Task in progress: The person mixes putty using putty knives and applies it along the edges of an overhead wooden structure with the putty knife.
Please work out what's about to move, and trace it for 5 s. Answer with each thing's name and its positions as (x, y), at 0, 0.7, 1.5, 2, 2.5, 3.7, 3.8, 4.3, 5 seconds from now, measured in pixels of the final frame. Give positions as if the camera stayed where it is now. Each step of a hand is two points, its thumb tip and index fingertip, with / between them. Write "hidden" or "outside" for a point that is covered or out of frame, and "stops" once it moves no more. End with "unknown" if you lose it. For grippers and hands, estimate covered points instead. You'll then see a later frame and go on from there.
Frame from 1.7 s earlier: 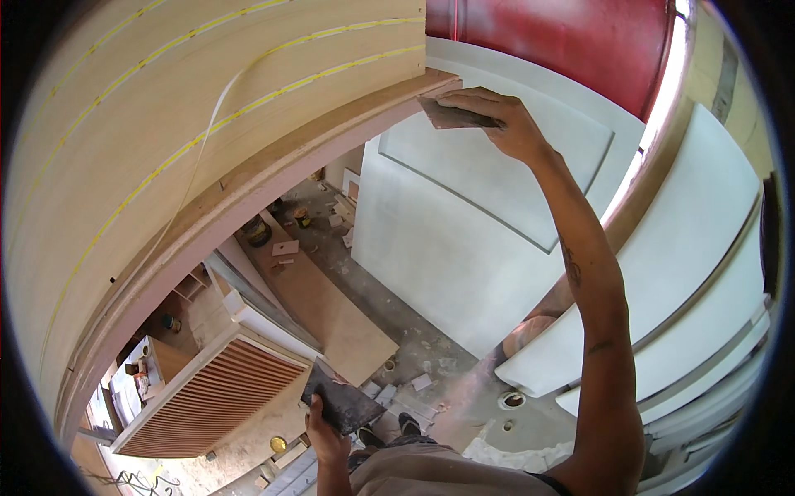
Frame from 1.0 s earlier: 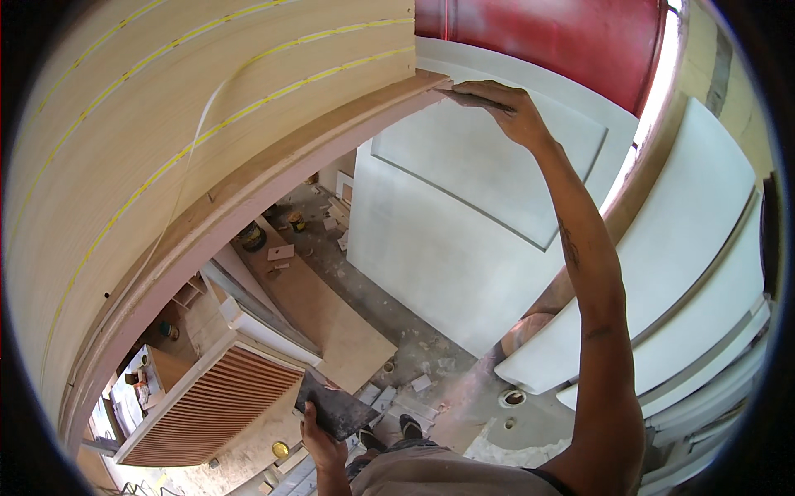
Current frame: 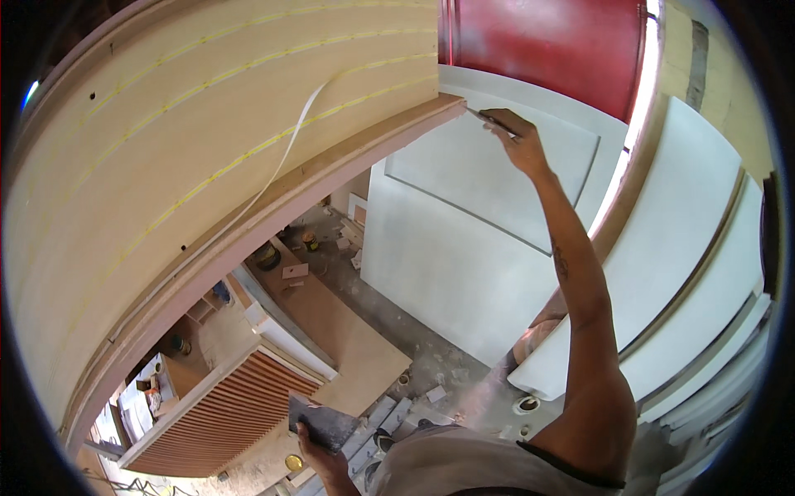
narrower metal putty knife: (489, 120) (467, 91) (527, 117) (507, 246) (480, 122) (461, 180) (470, 215) (507, 280) (403, 152)
wide metal putty knife: (322, 422) (347, 405) (354, 404) (369, 397) (352, 412) (396, 374) (399, 366) (379, 395) (349, 418)
left hand: (297, 423)/(307, 408) (324, 402)/(333, 392) (330, 399)/(340, 386) (345, 388)/(356, 378) (331, 405)/(341, 392) (373, 362)/(384, 350) (375, 354)/(387, 341) (358, 382)/(369, 372) (327, 409)/(337, 397)
right hand: (498, 121)/(489, 108) (479, 88)/(476, 82) (538, 127)/(544, 128) (510, 256)/(514, 255) (499, 133)/(490, 125) (487, 187)/(473, 176) (492, 222)/(484, 215) (511, 281)/(516, 280) (440, 159)/(423, 146)

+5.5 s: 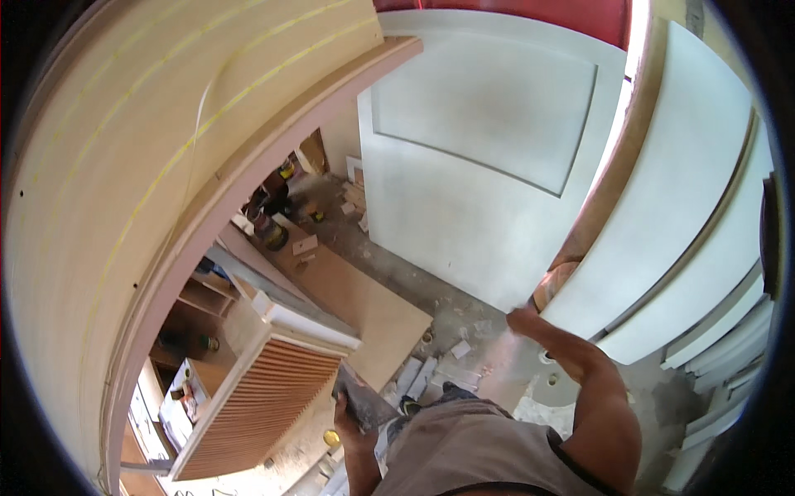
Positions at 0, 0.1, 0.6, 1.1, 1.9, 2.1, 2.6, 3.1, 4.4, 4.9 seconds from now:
narrower metal putty knife: (476, 295) (486, 310) (430, 59) (362, 96) (421, 106) (405, 61) (374, 135) (432, 290) (425, 335) (379, 335)
wide metal putty knife: (361, 401) (354, 404) (357, 400) (353, 389) (368, 360) (348, 389) (351, 376) (378, 346) (407, 356) (357, 378)
left hand: (341, 394)/(352, 375) (332, 395)/(341, 375) (335, 392)/(345, 376) (330, 379)/(337, 364) (331, 358)/(347, 332) (318, 388)/(329, 368) (321, 371)/(335, 351) (343, 347)/(352, 326) (372, 363)/(384, 352) (329, 380)/(344, 368)
right hand: (502, 313)/(505, 310) (488, 299)/(494, 297) (428, 74)/(430, 60) (378, 125)/(378, 88) (433, 129)/(428, 98) (410, 74)/(412, 48) (393, 151)/(379, 115) (443, 300)/(432, 289) (430, 347)/(422, 334) (381, 344)/(368, 346)

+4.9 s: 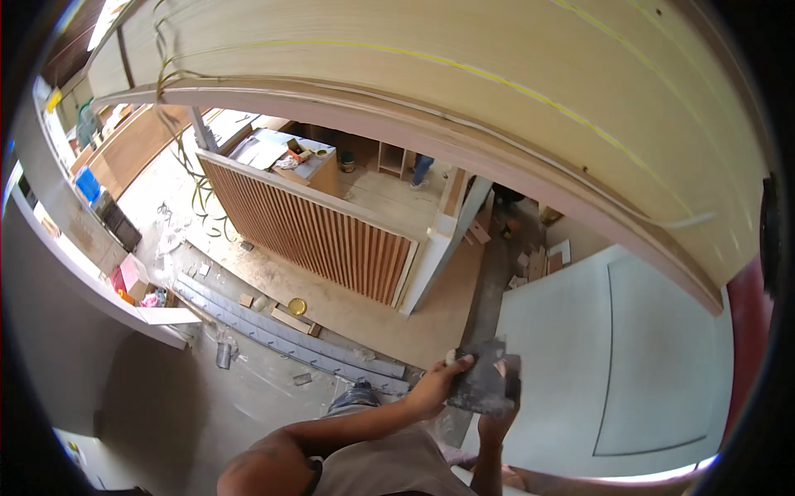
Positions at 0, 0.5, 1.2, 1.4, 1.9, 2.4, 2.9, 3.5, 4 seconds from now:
narrower metal putty knife: (512, 377) (464, 361) (449, 323) (392, 366) (427, 361) (387, 344) (354, 350) (314, 355) (314, 352)
wide metal putty knife: (478, 378) (415, 334) (401, 333) (379, 327) (358, 330) (355, 396) (295, 405) (266, 399) (282, 380)
left hand: (470, 354)/(479, 360) (405, 318)/(419, 321) (387, 332)/(403, 343) (384, 319)/(399, 330) (336, 329)/(343, 323) (350, 396)/(352, 389) (265, 406)/(272, 393) (248, 401)/(258, 389) (264, 385)/(275, 372)
right hand: (504, 382)/(495, 369) (478, 352)/(461, 342) (449, 325)/(440, 324) (412, 360)/(416, 361) (429, 365)/(424, 368) (390, 334)/(388, 335) (324, 405)/(322, 395) (300, 381)/(298, 377) (309, 331)/(296, 346)

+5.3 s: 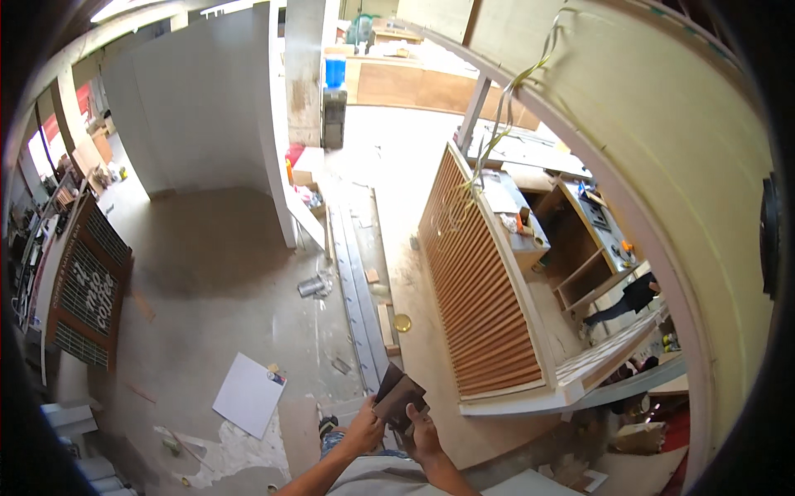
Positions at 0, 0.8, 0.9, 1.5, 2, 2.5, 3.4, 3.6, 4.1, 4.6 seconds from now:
narrower metal putty knife: (401, 399) hidden hidden hidden hidden (440, 453) (427, 434) (423, 428) (418, 445) (446, 444)
wide metal putty knife: (389, 382) hidden hidden hidden hidden hidden hidden (408, 432) (402, 449) (430, 440)
left hand: (386, 406)/(388, 395) (426, 490)/(608, 427) outside/(595, 465) unknown
right hand: (408, 407)/(404, 402) outside unknown

